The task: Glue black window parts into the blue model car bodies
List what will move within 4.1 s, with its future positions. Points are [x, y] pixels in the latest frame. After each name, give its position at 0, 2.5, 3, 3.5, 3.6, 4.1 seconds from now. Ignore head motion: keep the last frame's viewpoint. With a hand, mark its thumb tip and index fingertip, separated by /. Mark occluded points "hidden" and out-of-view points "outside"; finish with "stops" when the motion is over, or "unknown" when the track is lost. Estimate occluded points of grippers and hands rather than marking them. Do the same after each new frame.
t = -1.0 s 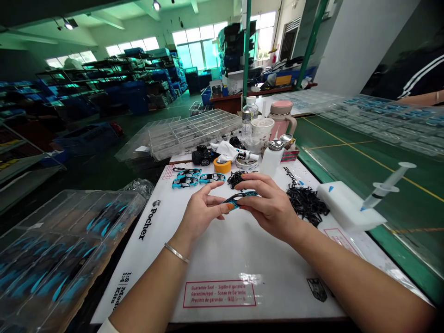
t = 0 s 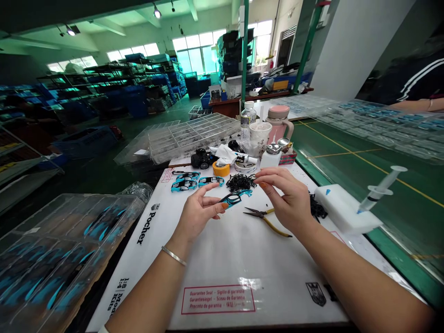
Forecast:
blue model car body: [235, 197] [159, 161] [71, 216] hidden hidden hidden
left hand: [230, 203]/[218, 184] [160, 174]/[146, 163] [70, 214]/[63, 211] [96, 203]/[94, 200] [122, 191]/[126, 186] [180, 196]/[179, 184]

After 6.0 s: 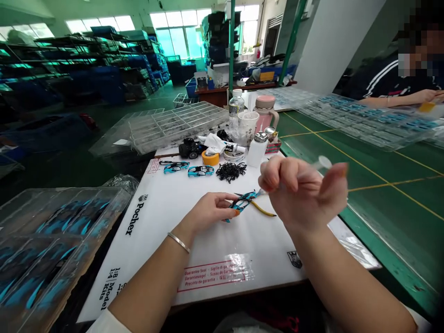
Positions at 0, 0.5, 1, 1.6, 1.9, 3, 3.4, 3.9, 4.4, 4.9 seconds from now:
blue model car body: [241, 203] [243, 203] [244, 204] [244, 204] [244, 204] [244, 203] [243, 203] [240, 202] [252, 208] [259, 210]
glue syringe with blue tip: [305, 173] [259, 192] [258, 203] [256, 204] [255, 205] [258, 202] [258, 202] [274, 191] [278, 191] [279, 194]
left hand: [241, 213]/[243, 201] [242, 215]/[243, 203] [243, 215]/[244, 203] [243, 216]/[244, 203] [243, 215]/[244, 203] [243, 214]/[243, 201] [243, 214]/[242, 202] [241, 214]/[239, 195] [234, 211]/[249, 181] [237, 210]/[258, 189]
right hand: [332, 160]/[294, 190] [318, 179]/[304, 201] [311, 187]/[301, 203] [305, 186]/[298, 203] [304, 185]/[298, 204] [311, 182]/[301, 203] [310, 184]/[300, 204] [346, 168]/[323, 190] [343, 156]/[325, 179] [330, 164]/[318, 172]

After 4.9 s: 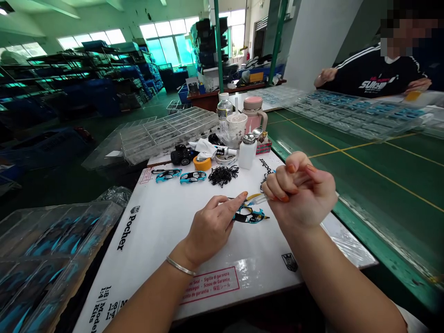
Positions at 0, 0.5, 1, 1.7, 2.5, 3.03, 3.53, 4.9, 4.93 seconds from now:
blue model car body: [247, 215] [247, 215] [247, 215] [247, 214] [246, 213] [225, 193] [210, 181] stops
glue syringe with blue tip: [261, 199] [259, 200] [259, 201] [259, 198] [257, 199] [333, 171] [324, 165] stops
left hand: [228, 216]/[245, 194] [230, 215]/[246, 194] [230, 215]/[247, 194] [228, 215]/[245, 193] [228, 214]/[244, 193] [223, 206]/[209, 172] [207, 190]/[192, 172] stops
right hand: [307, 166]/[297, 174] [301, 169]/[294, 177] [299, 170]/[294, 178] [305, 165]/[298, 179] [302, 165]/[290, 187] [370, 127]/[374, 154] [271, 170]/[282, 174] [226, 189]/[229, 187] [225, 190]/[229, 187]

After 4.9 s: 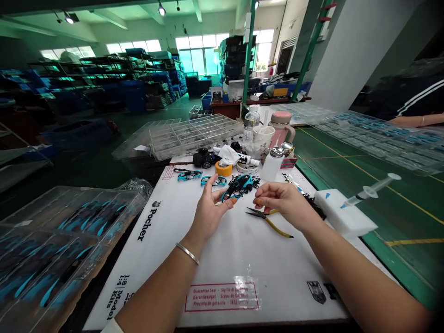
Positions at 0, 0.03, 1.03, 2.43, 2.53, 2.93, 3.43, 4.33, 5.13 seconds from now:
left hand: [238, 197]/[217, 175] [238, 198]/[218, 175] [251, 205]/[226, 176] [249, 207]/[225, 176] [248, 208]/[224, 176] [246, 205]/[222, 177] [237, 200]/[216, 175] [233, 197]/[210, 172] [234, 198]/[212, 172]
right hand: [255, 200]/[256, 197] [254, 200]/[255, 198] [254, 193]/[256, 196] [246, 197]/[246, 211] [245, 197]/[245, 213] [249, 198]/[245, 210] [264, 188]/[260, 188] [263, 192]/[258, 193] [263, 182]/[257, 180]

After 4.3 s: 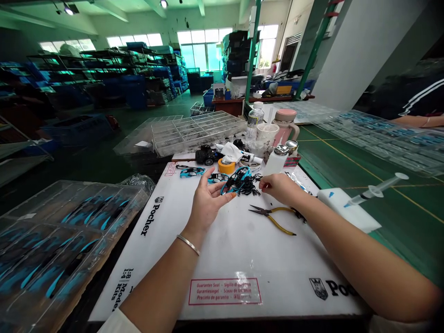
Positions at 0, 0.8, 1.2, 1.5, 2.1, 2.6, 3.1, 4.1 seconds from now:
blue model car body: [236, 180] [236, 182] [236, 182] [237, 182] [240, 186] [251, 203] [260, 210] [268, 218]
left hand: [238, 194]/[214, 169] [238, 195]/[216, 169] [238, 195]/[216, 169] [239, 195]/[216, 169] [242, 198]/[219, 169] [240, 210]/[243, 174] [243, 210]/[262, 190] [251, 216]/[274, 207]
right hand: [266, 190]/[261, 191] [267, 180]/[260, 178] [264, 187]/[261, 188] [264, 187]/[261, 188] [263, 186]/[261, 185] [265, 194]/[266, 191] [258, 204]/[258, 204] [264, 218]/[268, 212]

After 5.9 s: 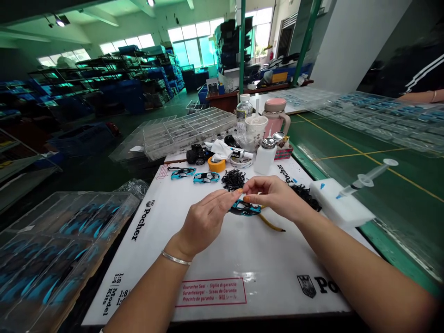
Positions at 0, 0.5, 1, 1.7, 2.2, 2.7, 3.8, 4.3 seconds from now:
blue model car body: [245, 207] [245, 209] [244, 210] [245, 208] [245, 209] [229, 192] [232, 194] [234, 195]
left hand: [226, 207]/[241, 194] [227, 210]/[245, 197] [227, 210]/[244, 198] [228, 210]/[244, 196] [231, 212]/[244, 194] [229, 201]/[207, 174] [230, 203]/[215, 176] [230, 203]/[216, 177]
right hand: [242, 198]/[243, 194] [241, 200]/[241, 197] [243, 202]/[244, 205] [244, 200]/[244, 200] [245, 199]/[244, 197] [244, 190]/[239, 189] [236, 199]/[231, 195] [238, 198]/[234, 200]

